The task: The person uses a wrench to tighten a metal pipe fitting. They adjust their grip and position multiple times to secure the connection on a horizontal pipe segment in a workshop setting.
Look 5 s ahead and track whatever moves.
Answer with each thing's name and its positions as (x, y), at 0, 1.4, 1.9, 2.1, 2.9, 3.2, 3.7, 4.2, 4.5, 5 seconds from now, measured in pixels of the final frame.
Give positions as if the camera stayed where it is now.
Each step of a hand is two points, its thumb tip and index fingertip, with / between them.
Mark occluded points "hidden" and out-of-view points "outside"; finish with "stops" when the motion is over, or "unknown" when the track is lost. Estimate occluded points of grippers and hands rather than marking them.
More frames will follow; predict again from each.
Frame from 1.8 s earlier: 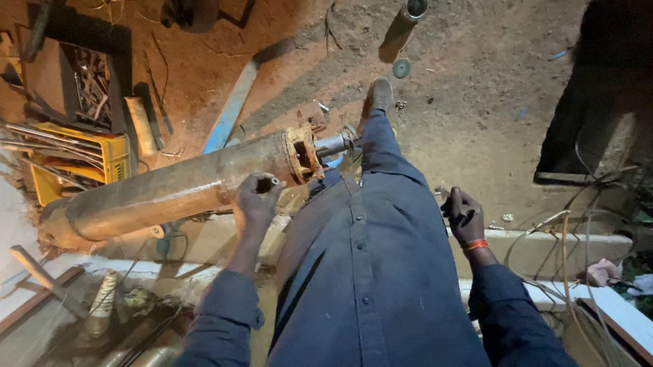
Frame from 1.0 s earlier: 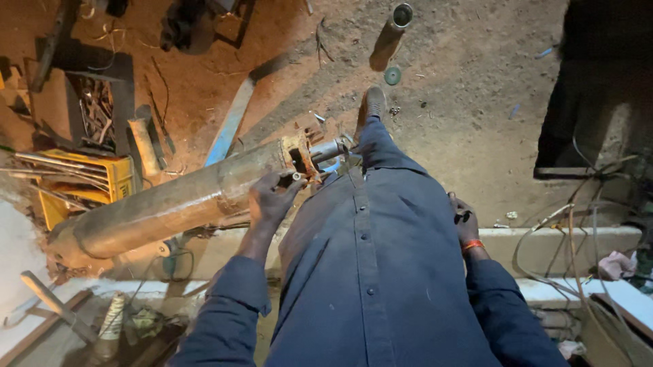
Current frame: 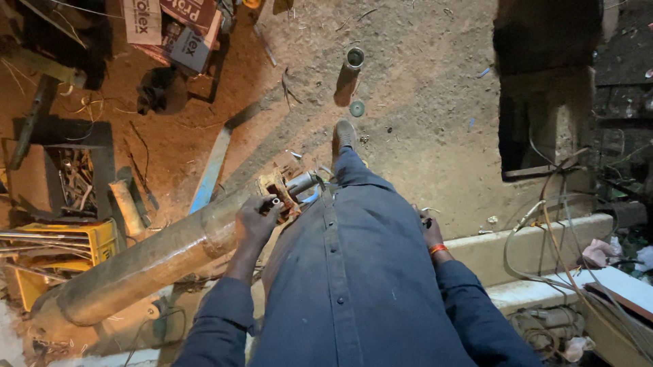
steel combination wrench: (424, 219) (408, 149) (414, 137) (411, 117) (469, 193) (455, 239) (451, 233) (442, 219) (439, 215) (443, 221)
left hand: (278, 207)/(272, 199) (349, 49)/(346, 53) (348, 54)/(339, 52) (360, 60)/(353, 64) (265, 203)/(259, 198) (277, 201)/(274, 194) (272, 200)/(268, 192) (273, 191)/(273, 187) (282, 194)/(278, 188) (279, 191)/(276, 187)
right hand: (409, 204)/(405, 209) (426, 138)/(416, 151) (429, 124)/(419, 136) (416, 107)/(410, 122) (486, 178)/(473, 193) (462, 222)/(451, 233) (458, 215)/(447, 225) (452, 196)/(435, 209) (448, 188)/(431, 202) (452, 191)/(435, 206)

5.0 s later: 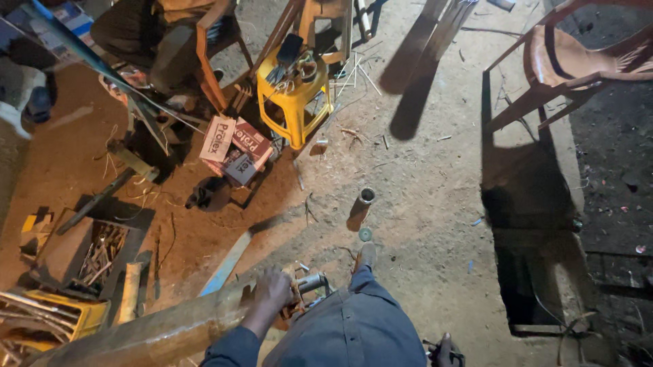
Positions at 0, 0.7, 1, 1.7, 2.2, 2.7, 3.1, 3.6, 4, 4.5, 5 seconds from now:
steel combination wrench: (441, 350) (434, 351) (432, 355) (431, 358) (427, 339) (416, 310) (405, 313) (351, 288) (363, 270) (324, 306) (338, 274)
left hand: (286, 290)/(285, 286) (289, 295)/(283, 285) (283, 289)/(282, 285) (283, 289)/(278, 282) (282, 284)/(264, 273) (282, 282)/(272, 271) (291, 297)/(281, 289) (261, 306)/(257, 294) (286, 296)/(280, 281) (295, 308)/(294, 283) (293, 292)/(293, 281)
right hand: (448, 317)/(433, 333) (441, 324)/(428, 337) (437, 323)/(422, 341) (435, 329)/(422, 344) (423, 314)/(414, 327) (414, 292)/(404, 300) (395, 300)/(396, 303) (363, 297)/(347, 291) (359, 281)/(361, 273) (331, 315)/(330, 302) (331, 267)/(327, 285)

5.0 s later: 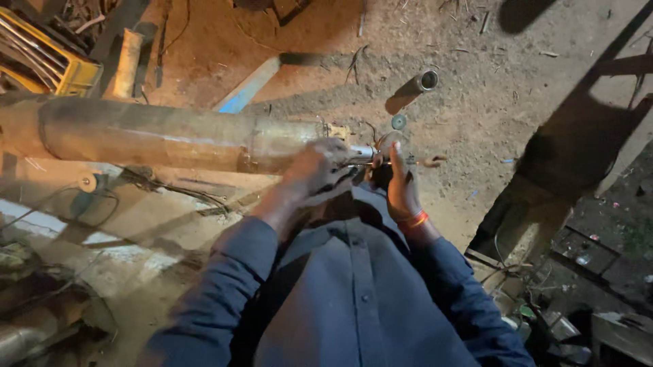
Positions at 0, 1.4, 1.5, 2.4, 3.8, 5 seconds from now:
steel combination wrench: (398, 161) (363, 174) (363, 170) (365, 122) (359, 188) (356, 192)
left hand: (332, 155)/(335, 144) (282, 130)/(276, 128) (283, 130)/(277, 127) (283, 130)/(278, 125) (282, 133)/(275, 128) (280, 131)/(274, 129)
right hand: (395, 151)/(378, 166) (355, 160)/(354, 182) (358, 152)/(357, 175) (355, 104)/(358, 121) (351, 174)/(354, 184) (345, 192)/(350, 192)

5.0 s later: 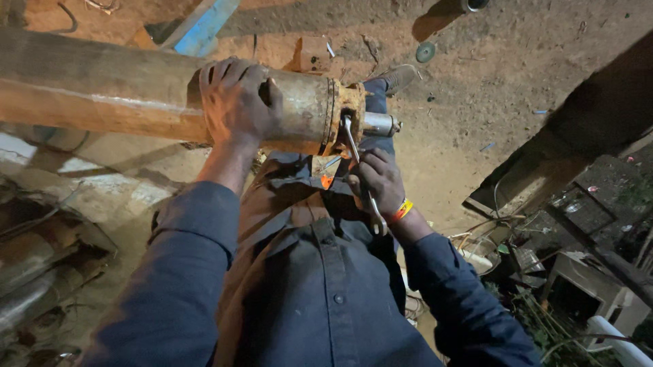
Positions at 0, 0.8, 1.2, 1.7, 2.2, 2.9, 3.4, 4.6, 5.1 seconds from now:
steel combination wrench: (363, 175) (387, 134) (383, 144) (385, 80) (400, 86) (401, 85) (362, 166) (390, 116) (383, 202)
left hand: (269, 82)/(260, 78) (271, 84)/(262, 73) (269, 81)/(259, 75) (267, 79)/(261, 75) (274, 71)/(265, 66) (277, 76)/(268, 72) (280, 74)/(270, 66) (270, 73)/(261, 55) (336, 127)/(337, 107)
right hand: (349, 174)/(356, 173) (381, 105)/(374, 114) (357, 133)/(371, 118) (375, 43)/(365, 66) (382, 54)/(372, 92) (387, 63)/(384, 96) (354, 177)/(355, 167) (369, 103)/(366, 125) (370, 203)/(373, 195)

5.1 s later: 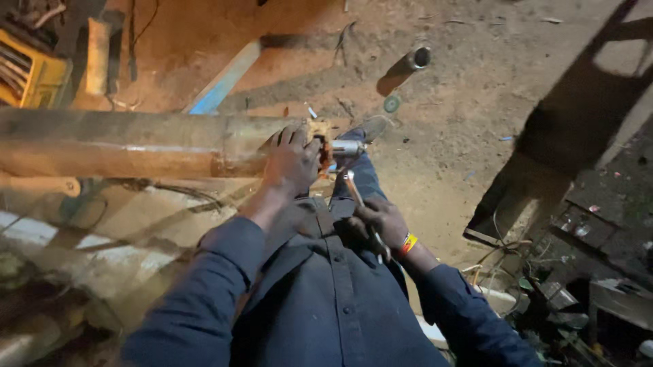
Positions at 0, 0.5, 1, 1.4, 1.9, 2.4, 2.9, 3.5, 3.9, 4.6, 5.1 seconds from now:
steel combination wrench: (365, 214) (391, 211) (391, 200) (380, 191) (342, 169) (339, 186) (348, 174) (344, 100) (352, 133) (340, 184) (351, 165)
left hand: (316, 157)/(314, 141) (319, 146)/(318, 142) (317, 146)/(318, 141) (308, 142)/(309, 136) (292, 173)/(289, 137) (306, 174)/(309, 134) (303, 164)/(314, 128) (306, 158)/(308, 139) (307, 155)/(318, 121) (314, 175)/(313, 128) (301, 152)/(318, 120)
right hand: (354, 217)/(356, 210) (377, 207)/(380, 210) (389, 189)/(376, 200) (380, 179)/(366, 184) (333, 160)/(332, 160) (330, 206)/(331, 187) (341, 182)/(335, 169) (329, 94)/(330, 114) (339, 133)/(342, 135) (338, 196)/(338, 185) (346, 162)/(341, 158)

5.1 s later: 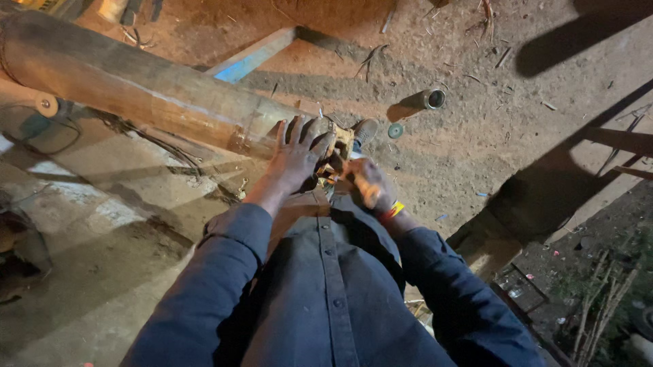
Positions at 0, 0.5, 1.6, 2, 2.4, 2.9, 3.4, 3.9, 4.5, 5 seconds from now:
steel combination wrench: (355, 178) (376, 131) (344, 192) (353, 188) (351, 185) (356, 110) (411, 149) (386, 193) (362, 198) (343, 197)
left hand: (310, 152)/(338, 127) (319, 172)/(333, 132) (316, 179)/(332, 132) (310, 162)/(335, 130) (337, 155)/(331, 124) (335, 144)/(332, 146) (329, 156)/(335, 144) (330, 163)/(322, 156) (303, 164)/(307, 156) (308, 169)/(330, 142)
right hand: (352, 175)/(347, 169) (366, 124)/(364, 124) (344, 199)/(344, 191) (352, 187)/(347, 175) (346, 196)/(349, 178) (359, 74)/(359, 105) (436, 104)/(423, 139) (382, 182)/(368, 204) (349, 197)/(351, 190) (335, 196)/(335, 186)

